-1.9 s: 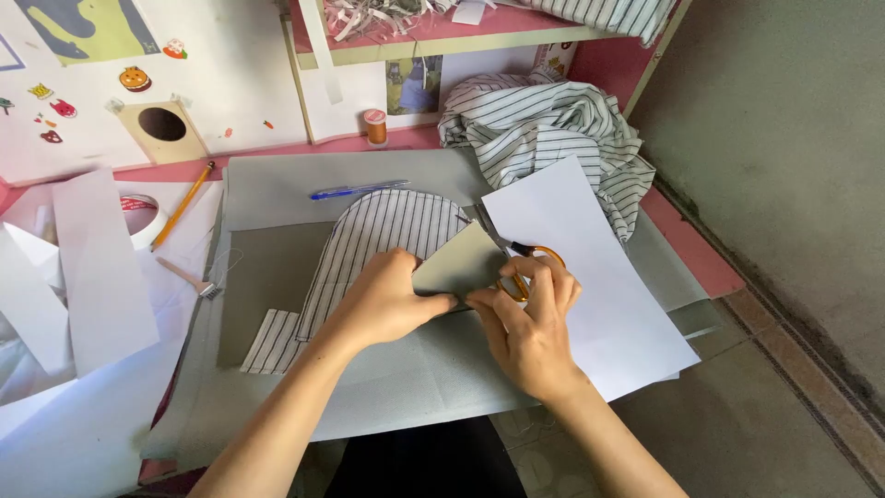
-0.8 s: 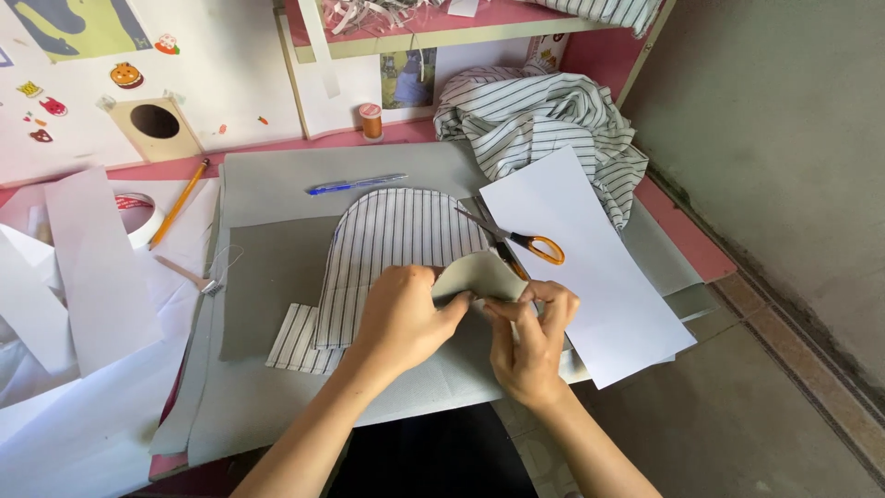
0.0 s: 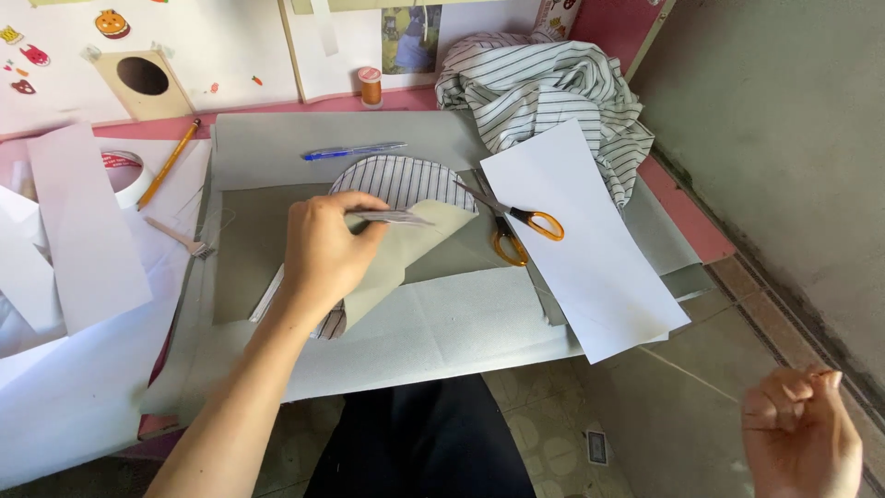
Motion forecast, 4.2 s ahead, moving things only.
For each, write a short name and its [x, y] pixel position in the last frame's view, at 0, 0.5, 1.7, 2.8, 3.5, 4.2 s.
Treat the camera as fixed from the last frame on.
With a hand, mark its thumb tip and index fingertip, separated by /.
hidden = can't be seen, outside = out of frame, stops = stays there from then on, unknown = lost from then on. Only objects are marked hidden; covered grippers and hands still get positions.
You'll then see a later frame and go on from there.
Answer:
arch-shaped striped fabric piece: [394, 221] [412, 245] [421, 233] [417, 234] [371, 254] [370, 252]
striped fabric strip: [332, 263] [397, 331] [403, 324] [396, 331] [364, 362] [357, 358]
sewing needle with thread: [837, 373] [855, 362] [816, 430] [502, 286] [476, 289] [494, 268]
left hand: [378, 220]/[388, 212] [484, 401]/[486, 326] [390, 312]/[416, 290] [333, 280]/[317, 252] [288, 303]/[253, 339] [432, 329]/[441, 324]
right hand: [826, 372]/[821, 381] [848, 370]/[833, 361] [817, 434]/[801, 428] [527, 303]/[507, 287] [491, 299]/[479, 289] [509, 277]/[494, 261]

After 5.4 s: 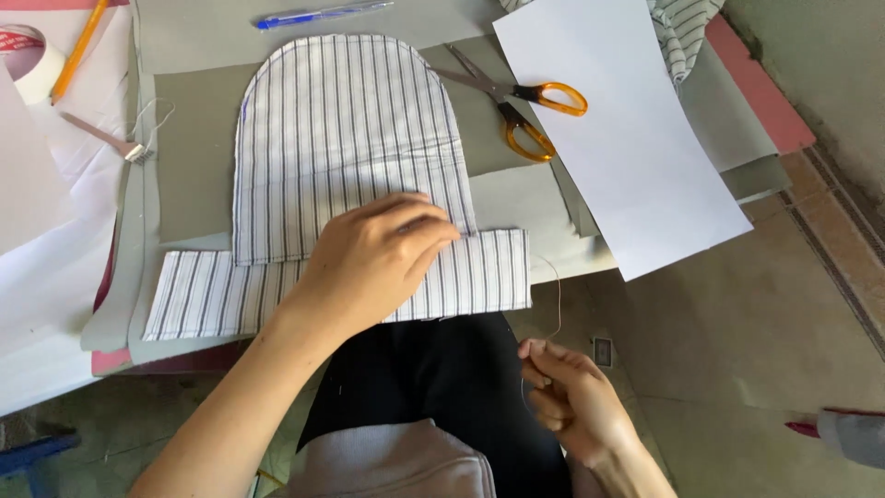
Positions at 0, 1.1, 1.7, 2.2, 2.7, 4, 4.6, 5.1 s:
sewing needle with thread: [524, 346] [491, 315] [492, 314] [608, 261] [472, 214] stops
left hand: [440, 236]/[455, 231] [426, 281]/[457, 236] [420, 251]/[448, 242] [415, 247]/[444, 238] [435, 242]/[450, 236] [430, 245]/[448, 231] [425, 238]/[445, 225] [422, 271]/[438, 237]
right hand: [534, 348]/[524, 359] [497, 329]/[489, 328] [499, 333]/[493, 325] [607, 256]/[614, 263] [469, 198]/[470, 202] stops

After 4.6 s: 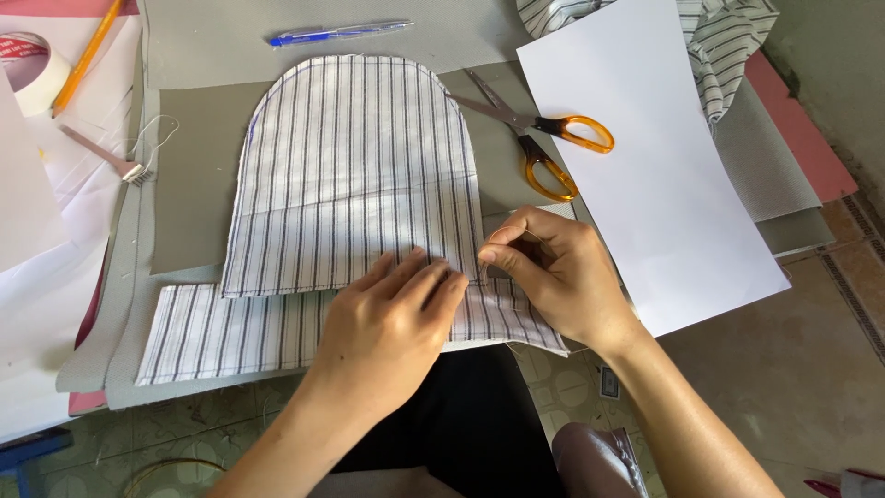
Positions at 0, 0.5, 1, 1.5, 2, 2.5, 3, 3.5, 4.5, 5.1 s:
striped fabric strip: [346, 325] [340, 325] [345, 316] [349, 308] [360, 292] [369, 288] [362, 291] [363, 298] [373, 305] [343, 283]
sewing needle with thread: [484, 268] [482, 269] [479, 269] [477, 268] [480, 260] [481, 256] [478, 255] [487, 273] [511, 280] [626, 275]
left hand: [434, 288]/[456, 277] [428, 326]/[448, 290] [435, 302]/[456, 281] [443, 296]/[451, 282] [448, 269]/[461, 269] [440, 261]/[464, 251] [431, 268]/[457, 253] [448, 275]/[471, 278] [476, 285]/[484, 289] [463, 266]/[456, 257]
right hand: [482, 250]/[487, 259] [481, 250]/[486, 258] [478, 248]/[484, 260] [479, 248]/[484, 256] [479, 248]/[486, 255] [484, 243]/[485, 247] [484, 252]/[485, 254] [504, 277]/[493, 274] [535, 270]/[520, 275] [642, 286]/[633, 292]

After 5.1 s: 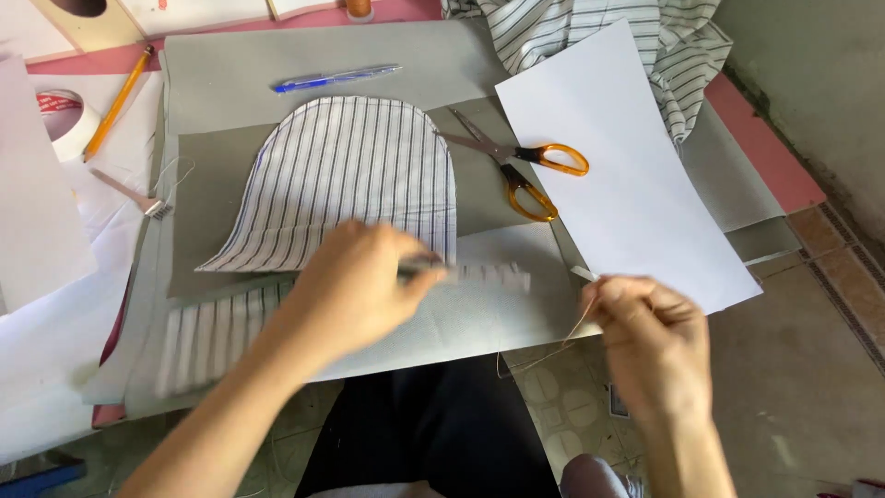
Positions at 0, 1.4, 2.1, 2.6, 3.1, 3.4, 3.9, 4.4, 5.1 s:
arch-shaped striped fabric piece: [351, 191] [352, 189] [345, 204] [355, 209] stops
striped fabric strip: [339, 297] [345, 281] [340, 323] [346, 322] [349, 316] [351, 315] stops
sewing needle with thread: [595, 282] [459, 273] hidden hidden hidden hidden hidden hidden hidden
left hand: [447, 279]/[441, 271] [424, 257]/[392, 269] [412, 290]/[442, 291] [431, 284]/[436, 249] [433, 274]/[437, 270] [437, 272]/[437, 270] [438, 271]/[443, 269] [438, 271]/[446, 267] [439, 275]/[449, 279]
right hand: [610, 292]/[601, 298] [468, 282]/[467, 286] [468, 325]/[475, 346] [474, 333]/[479, 323] [474, 327]/[476, 339] [474, 326]/[490, 351] [479, 318]/[485, 340] [481, 320]/[492, 347] [479, 321]/[488, 340]

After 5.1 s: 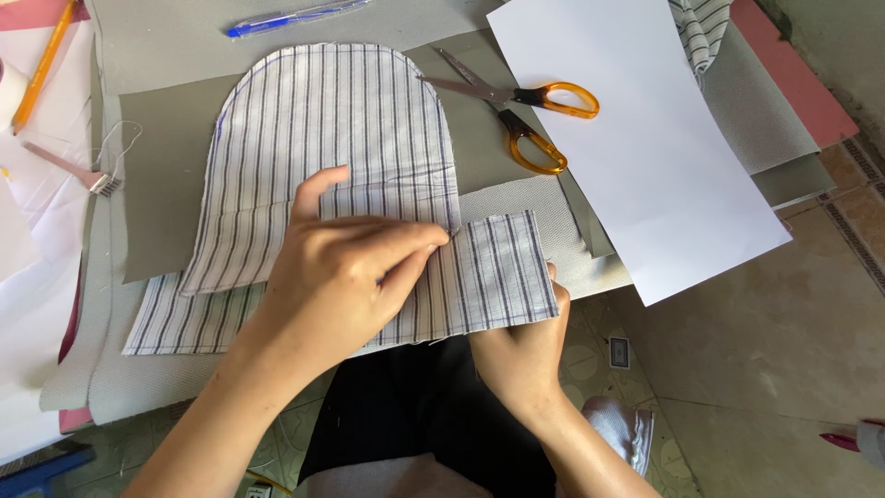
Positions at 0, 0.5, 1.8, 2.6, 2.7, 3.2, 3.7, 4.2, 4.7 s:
striped fabric strip: [340, 293] [335, 302] [329, 308] [332, 308] stops
left hand: [433, 243]/[444, 247] [423, 249]/[433, 264] [423, 269]/[435, 275] [440, 258]/[435, 267] [440, 259]/[439, 262] [434, 253]/[431, 258] [431, 254]/[431, 254] [430, 255]/[434, 254] [426, 260]/[448, 273]
right hand: [481, 291]/[491, 311] [485, 290]/[485, 308] [476, 292]/[466, 275] [483, 291]/[467, 277] [486, 299]/[475, 285] [484, 304]/[484, 303] [481, 304]/[482, 303] [480, 299]/[483, 301] [491, 292]/[489, 308]

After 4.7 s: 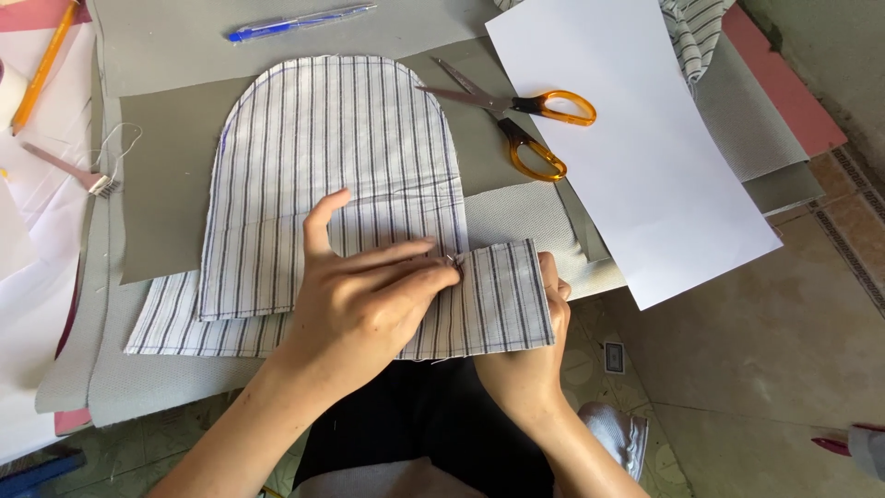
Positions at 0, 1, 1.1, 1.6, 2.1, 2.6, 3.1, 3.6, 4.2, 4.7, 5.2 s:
striped fabric strip: [340, 307] [341, 318] [342, 320] [331, 328] [325, 324] [323, 327] [326, 329] [337, 335] [332, 342] [267, 430] [312, 376]
sewing needle with thread: [451, 260] [454, 276] [455, 277] [466, 283] [457, 280] [431, 272] [463, 274] outside outside [547, 331] [575, 223]
white paper sheet: [629, 137] [629, 137] [629, 137] [663, 141] [674, 148] stops
left hand: [429, 266]/[451, 278] [451, 287]/[450, 283] [452, 287]/[450, 288] [460, 292]/[461, 285] [443, 276]/[447, 278] [413, 266]/[414, 268] [461, 274]/[461, 285] outside outside [539, 359]/[559, 303] [373, 422]/[427, 316]
right hand: [492, 297]/[490, 313] [496, 291]/[491, 299] [497, 291]/[492, 298] [502, 284]/[515, 269] [458, 293]/[468, 287] [454, 293]/[456, 293] [463, 298]/[464, 290] [462, 308]/[461, 297] [460, 332]/[459, 297] [519, 356]/[454, 334] [582, 254]/[550, 256]

